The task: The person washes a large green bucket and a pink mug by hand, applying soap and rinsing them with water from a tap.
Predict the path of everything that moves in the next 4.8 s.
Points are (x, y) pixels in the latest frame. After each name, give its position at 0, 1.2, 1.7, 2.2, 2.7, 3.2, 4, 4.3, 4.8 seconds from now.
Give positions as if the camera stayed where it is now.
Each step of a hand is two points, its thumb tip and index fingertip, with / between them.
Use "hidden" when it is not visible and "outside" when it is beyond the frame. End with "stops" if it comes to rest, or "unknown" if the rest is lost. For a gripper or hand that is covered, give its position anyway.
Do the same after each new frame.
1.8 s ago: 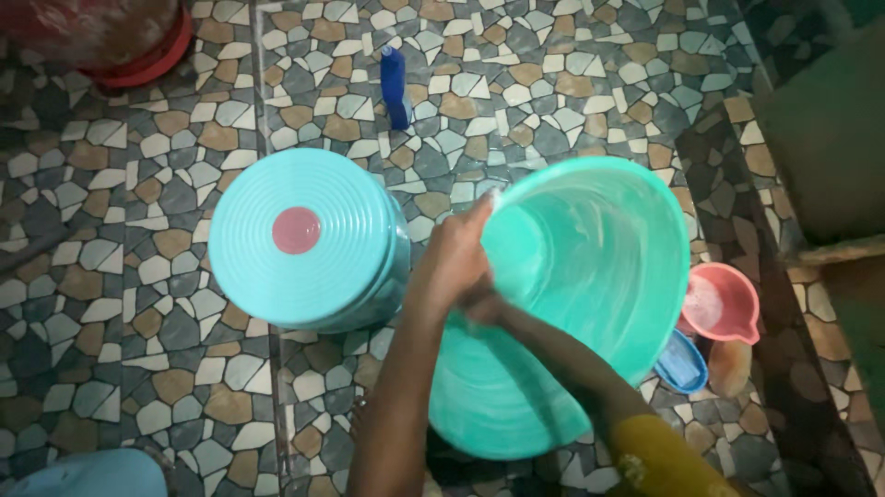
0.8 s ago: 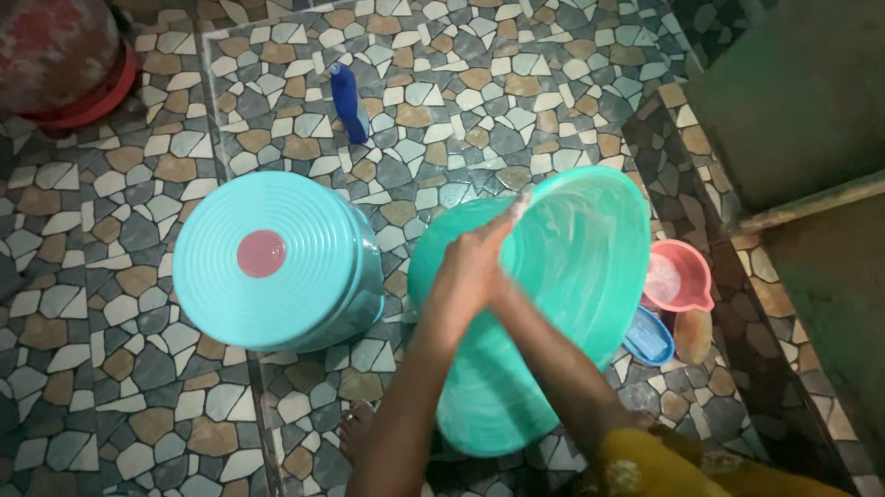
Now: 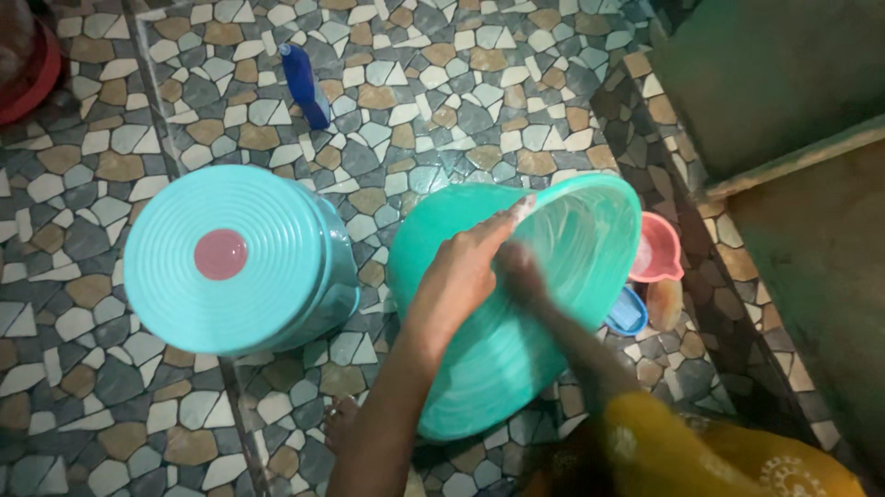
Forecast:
large green plastic bucket: (509, 297) (514, 325) (504, 322) (502, 305) (494, 277) (484, 311) (459, 310) (462, 311) (471, 278)
pink soapy scrubber: hidden (538, 205) (641, 290) (616, 303) (605, 303) (488, 315) (493, 170) (465, 207) (461, 292)
left hand: (478, 258)/(526, 199) (470, 272)/(486, 236) (521, 229)/(524, 219) (578, 265)/(560, 256) (464, 256)/(447, 226) (474, 266)/(460, 243) (467, 262)/(455, 233) (459, 287)/(437, 286) (471, 227)/(449, 186)
right hand: (511, 228)/(513, 210) (542, 191)/(544, 195) (642, 274)/(661, 283) (591, 290)/(631, 303) (592, 289)/(601, 298) (487, 331)/(502, 289) (492, 162)/(476, 165) (460, 208)/(477, 180) (459, 281)/(477, 242)

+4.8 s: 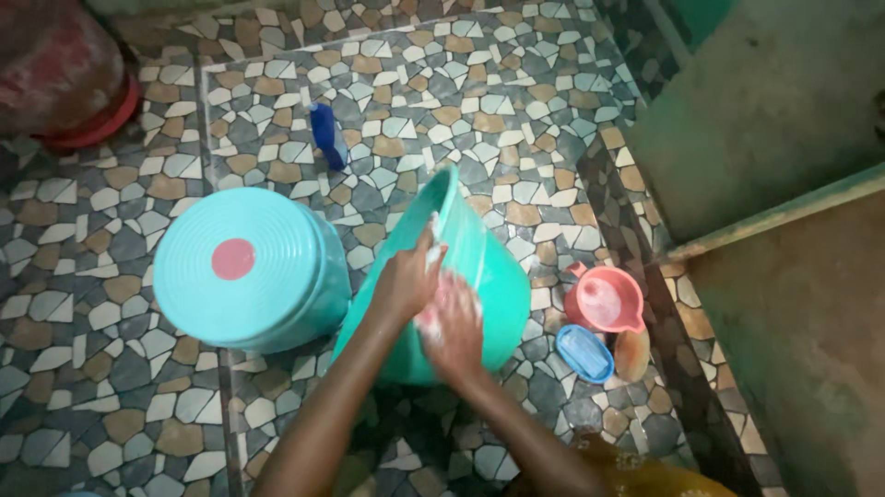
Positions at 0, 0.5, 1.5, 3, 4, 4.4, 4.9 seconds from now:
large green plastic bucket: (440, 290) (451, 280) (446, 284) (434, 323) (433, 304) (436, 301) (449, 295)
pink soapy scrubber: (436, 306) (441, 307) (432, 293) (447, 231) (476, 226) (478, 235) (484, 294)
left hand: (442, 248)/(429, 214) (443, 223)/(441, 196) (437, 211)/(430, 197) (428, 280)/(412, 259) (432, 242)/(424, 232) (432, 248)/(421, 239) (435, 236)/(433, 221)
right hand: (435, 297)/(453, 265) (434, 314)/(443, 290) (427, 294)/(433, 271) (439, 254)/(459, 226) (475, 244)/(483, 230) (472, 253)/(471, 240) (481, 289)/(492, 280)

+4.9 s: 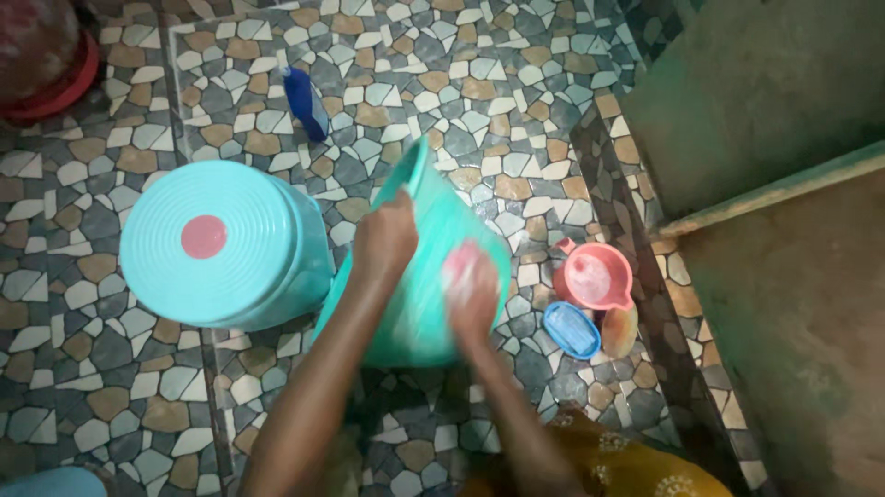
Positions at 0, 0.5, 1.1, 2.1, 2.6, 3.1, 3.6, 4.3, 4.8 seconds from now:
large green plastic bucket: (422, 269) (422, 269) (421, 242) (418, 249) (402, 294) (406, 310) (416, 291) (424, 284) (419, 279)
pink soapy scrubber: (460, 266) (457, 339) (468, 311) (408, 241) (413, 242) (419, 235) (428, 216) (426, 321) (434, 288)
left hand: (405, 209)/(402, 194) (405, 194)/(406, 183) (392, 187)/(387, 153) (409, 176)/(396, 159) (405, 242)/(385, 213) (406, 235)/(391, 242) (414, 218)/(403, 205) (434, 200)/(431, 201) (432, 186)/(432, 188)
right hand: (457, 262)/(469, 252) (446, 338)/(483, 313) (465, 301)/(488, 274) (398, 251)/(420, 215) (412, 259)/(425, 228) (416, 265)/(428, 239) (424, 247)/(440, 222) (417, 315)/(434, 288) (432, 294)/(442, 265)

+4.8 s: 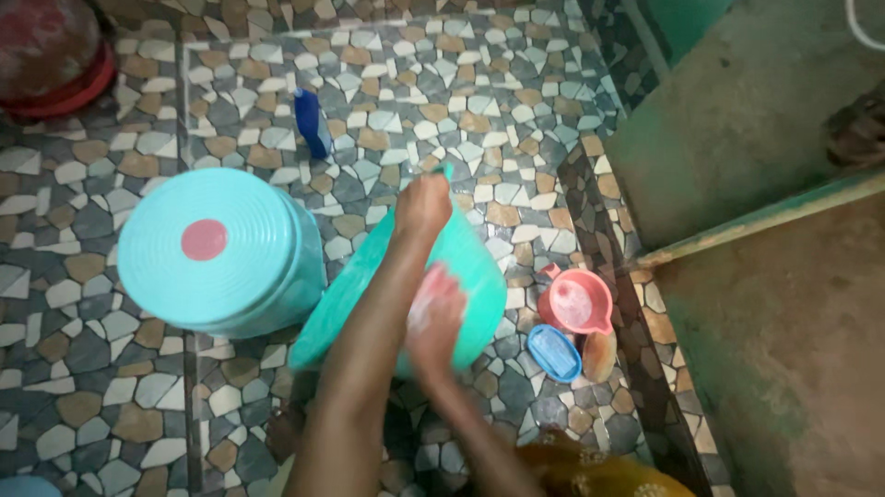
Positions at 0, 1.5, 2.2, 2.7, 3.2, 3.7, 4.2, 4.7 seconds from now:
large green plastic bucket: (418, 283) (433, 280) (425, 276) (424, 266) (426, 262) (435, 251) (431, 253) (438, 237)
pink soapy scrubber: (431, 293) (494, 199) (435, 273) (420, 267) (431, 220) (471, 211) (504, 204) (510, 205)
left hand: (438, 197)/(437, 199) (449, 215)/(436, 225) (435, 215)/(424, 221) (433, 228)/(413, 233) (440, 231)/(415, 223) (456, 190)/(435, 203) (442, 201)/(432, 197) (442, 191)/(432, 185)
right hand: (430, 298)/(441, 271) (491, 205)/(490, 209) (432, 280)/(451, 251) (403, 267)/(429, 234) (430, 232)/(443, 205) (434, 247)/(453, 224) (503, 206)/(515, 195) (502, 221)/(509, 208)

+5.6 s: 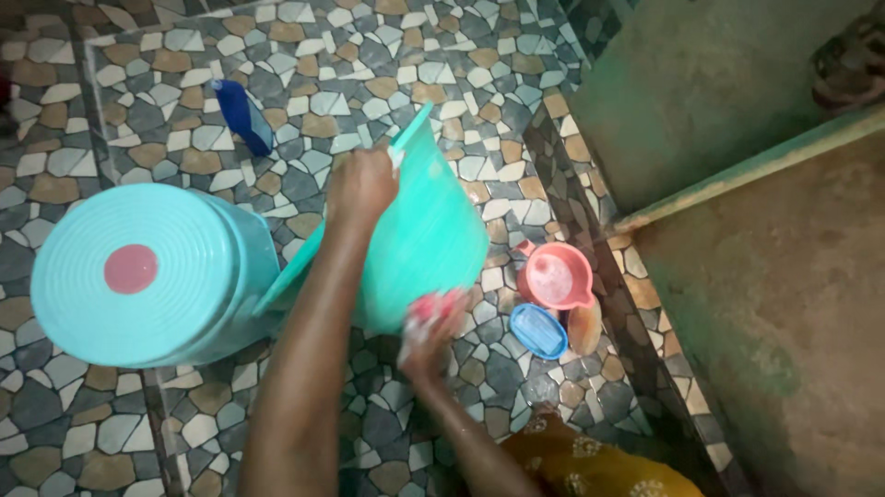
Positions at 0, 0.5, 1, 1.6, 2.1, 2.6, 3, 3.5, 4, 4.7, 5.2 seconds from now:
large green plastic bucket: (398, 232) (409, 200) (418, 233) (427, 242) (418, 243) (412, 245) (410, 246) (414, 236) (415, 234) (404, 236) (411, 225)
pink soapy scrubber: (431, 311) (496, 256) (544, 315) (558, 267) (400, 283) (397, 263) (412, 173) (419, 145) (438, 141) (440, 184) (481, 182)
left hand: (396, 166)/(380, 167) (388, 154)/(361, 125) (426, 293)/(400, 264) (416, 181)/(397, 157) (406, 166)/(401, 161) (403, 171)/(399, 169) (398, 174)/(393, 154) (401, 152)/(399, 131) (409, 153)/(401, 142) (403, 161)/(397, 132) (401, 160)/(396, 127)
right hand: (433, 303)/(469, 285) (501, 247)/(501, 232) (544, 313)/(564, 323) (547, 246)/(553, 245) (417, 272)/(426, 246) (393, 254)/(412, 219) (406, 189)/(415, 171) (410, 173)/(418, 148) (431, 141)/(439, 131) (440, 203)/(454, 180) (483, 183)/(484, 180)

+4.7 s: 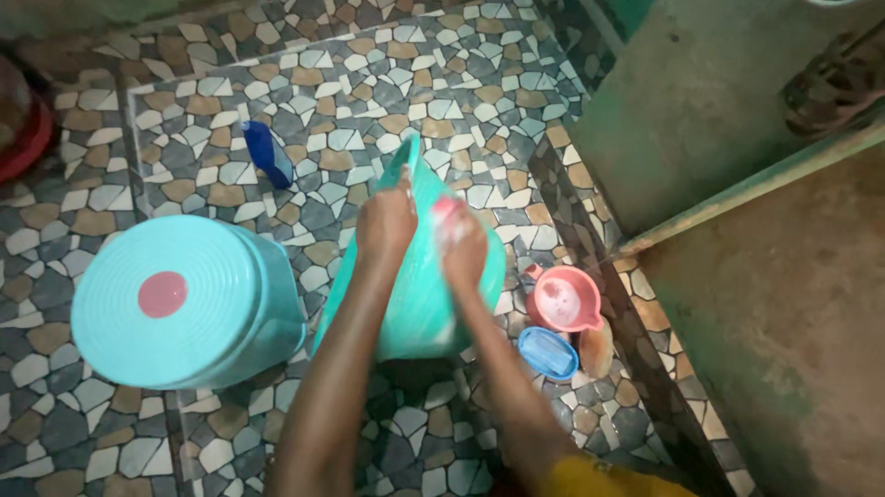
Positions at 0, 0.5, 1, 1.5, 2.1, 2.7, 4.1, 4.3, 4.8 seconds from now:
large green plastic bucket: (412, 265) (418, 255) (429, 255) (411, 261) (398, 289) (404, 286) (406, 290) (418, 301) (422, 310)
pink soapy scrubber: (447, 217) (486, 214) (500, 256) (472, 256) (394, 277) (414, 207) (501, 222) (439, 266) (396, 349)
left hand: (410, 196)/(404, 170) (408, 195)/(403, 165) (413, 190)/(410, 162) (400, 239)/(387, 212) (392, 230)/(367, 219) (396, 219)/(382, 214) (431, 241)/(414, 251) (433, 288)/(417, 292) (346, 300)/(354, 269)
right hand: (447, 234)/(460, 213) (489, 215)/(490, 212) (498, 256)/(506, 242) (460, 258)/(483, 241) (390, 283)/(401, 251) (410, 231)/(418, 215) (490, 236)/(491, 218) (445, 283)/(456, 259) (393, 376)/(414, 348)

